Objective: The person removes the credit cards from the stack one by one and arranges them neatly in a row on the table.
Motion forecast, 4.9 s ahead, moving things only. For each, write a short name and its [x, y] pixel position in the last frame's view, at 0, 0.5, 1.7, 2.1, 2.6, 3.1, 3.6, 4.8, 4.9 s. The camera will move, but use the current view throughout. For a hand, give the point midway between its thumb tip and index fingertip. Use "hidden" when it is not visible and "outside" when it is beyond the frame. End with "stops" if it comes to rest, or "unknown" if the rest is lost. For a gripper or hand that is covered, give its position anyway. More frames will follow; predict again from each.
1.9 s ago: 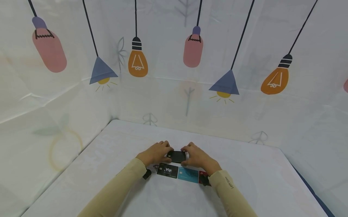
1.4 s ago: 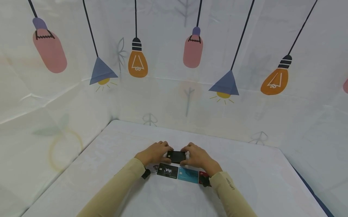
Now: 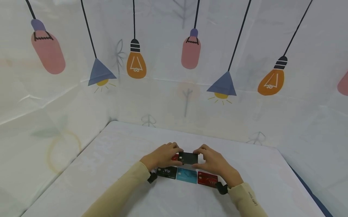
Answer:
plain black credit card: [188, 158] [193, 161] [216, 170] [224, 175] [230, 180] [231, 183] stops
left hand: [183, 160] [188, 163] [211, 172] [218, 177] [224, 183] stops
right hand: [193, 163] [199, 166] [222, 174] [230, 179] [236, 185] [237, 189] [237, 189] [236, 185] [236, 184]

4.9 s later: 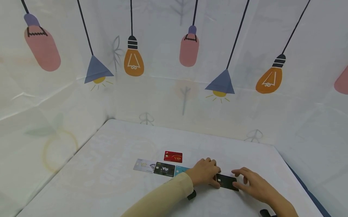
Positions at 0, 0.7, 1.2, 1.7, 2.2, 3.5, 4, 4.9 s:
left hand: [221, 183] [207, 162] [188, 152] [172, 152] [169, 156] stops
right hand: [234, 182] [224, 173] [214, 167] [203, 163] [193, 161] [180, 159] stops

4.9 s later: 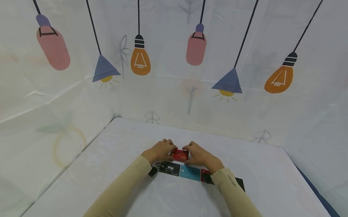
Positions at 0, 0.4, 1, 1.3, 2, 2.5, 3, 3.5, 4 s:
red VIP credit card: [180, 155] [181, 154] [185, 152] [188, 154] [195, 157] [202, 159] [210, 163] [222, 166] [231, 174]
left hand: [176, 157] [177, 155] [181, 154] [184, 156] [190, 159] [197, 162] [206, 165] [217, 168] [227, 175]
right hand: [184, 159] [184, 158] [188, 157] [192, 159] [199, 161] [207, 163] [215, 167] [227, 171] [237, 177]

